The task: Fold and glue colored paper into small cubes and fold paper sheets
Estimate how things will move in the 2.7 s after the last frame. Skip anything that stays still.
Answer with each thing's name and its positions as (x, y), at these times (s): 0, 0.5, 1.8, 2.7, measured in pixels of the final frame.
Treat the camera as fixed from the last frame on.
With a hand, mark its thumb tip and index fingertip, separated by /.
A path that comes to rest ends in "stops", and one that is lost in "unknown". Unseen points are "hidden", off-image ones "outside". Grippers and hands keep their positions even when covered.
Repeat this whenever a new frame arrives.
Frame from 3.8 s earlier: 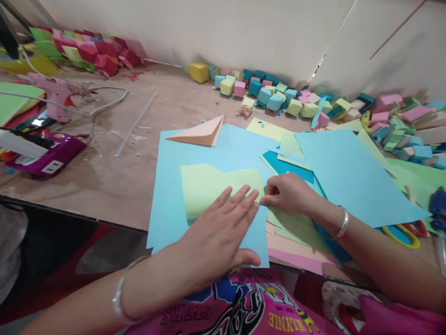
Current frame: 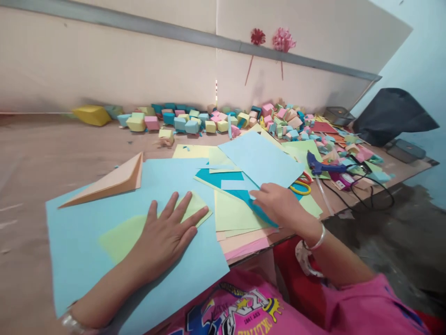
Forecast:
light blue paper sheet: (261, 161) (261, 161) (262, 157) (210, 160)
left hand: (193, 227)/(207, 210) (196, 229)/(206, 209) (186, 248)/(183, 221) (187, 248)/(184, 221)
right hand: (255, 200)/(254, 200) (210, 223)/(207, 222) (272, 187)/(265, 175) (245, 169)/(237, 169)

